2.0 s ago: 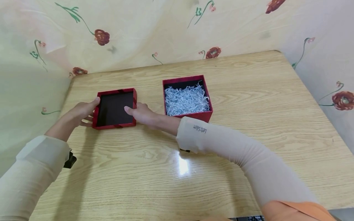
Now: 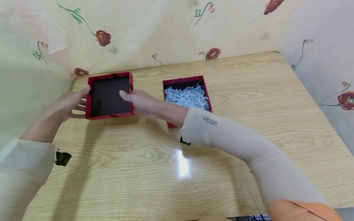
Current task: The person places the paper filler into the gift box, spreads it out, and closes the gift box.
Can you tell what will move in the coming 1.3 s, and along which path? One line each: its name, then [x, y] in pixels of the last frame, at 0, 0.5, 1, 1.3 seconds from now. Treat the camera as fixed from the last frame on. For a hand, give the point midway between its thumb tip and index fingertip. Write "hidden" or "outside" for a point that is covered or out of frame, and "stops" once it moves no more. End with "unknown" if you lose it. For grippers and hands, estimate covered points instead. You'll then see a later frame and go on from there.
red gift box lid with bow: [110, 96] [114, 90] [133, 79] hidden
left hand: [97, 92] [98, 85] [118, 75] unknown
right hand: [131, 93] [136, 88] [159, 77] unknown

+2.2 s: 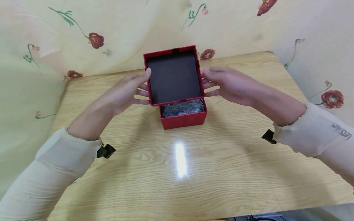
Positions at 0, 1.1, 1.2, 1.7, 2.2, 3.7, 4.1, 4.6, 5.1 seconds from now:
red gift box lid with bow: [174, 76] [176, 62] [175, 62] [176, 64] [179, 64] [182, 80] [182, 81] [181, 86] hidden
left hand: [157, 75] [151, 61] [150, 61] [151, 62] [151, 67] [157, 91] [156, 94] [158, 100] unknown
right hand: [204, 75] [212, 62] [212, 62] [213, 64] [212, 65] [217, 79] [216, 81] [216, 87] unknown

